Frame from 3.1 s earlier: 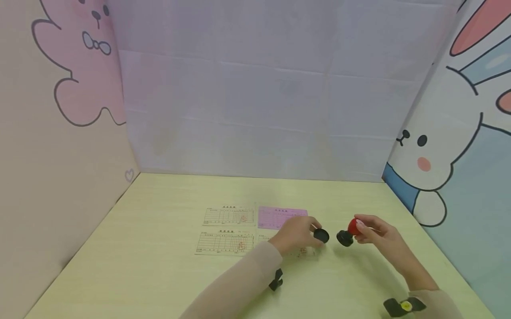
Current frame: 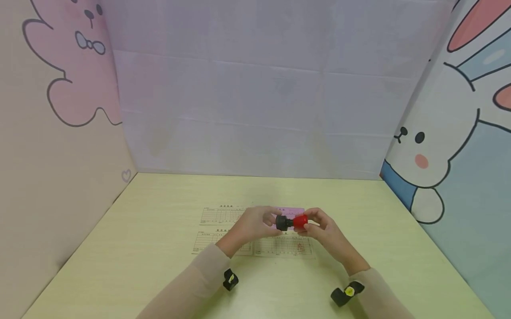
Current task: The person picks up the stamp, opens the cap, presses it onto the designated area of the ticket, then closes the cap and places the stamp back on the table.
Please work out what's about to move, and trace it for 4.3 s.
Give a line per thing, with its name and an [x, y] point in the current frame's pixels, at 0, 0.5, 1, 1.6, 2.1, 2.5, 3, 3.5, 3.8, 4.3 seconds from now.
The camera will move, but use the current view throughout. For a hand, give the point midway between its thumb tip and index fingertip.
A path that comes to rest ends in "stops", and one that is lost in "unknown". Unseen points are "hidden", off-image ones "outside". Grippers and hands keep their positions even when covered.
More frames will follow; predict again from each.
black stamp cap: [279, 222] [281, 221] [281, 220] [281, 220] [280, 218] [279, 216] [281, 214] [284, 221] [291, 226] hidden
right hand: [301, 221] [302, 219] [302, 218] [303, 217] [301, 217] [301, 215] [302, 213] [305, 212] [308, 212] unknown

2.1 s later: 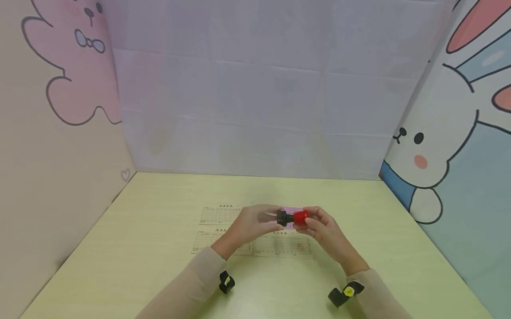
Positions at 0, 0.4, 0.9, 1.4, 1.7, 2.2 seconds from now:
black stamp cap: [280, 218] [279, 216] [280, 214] [284, 220] [290, 225] hidden

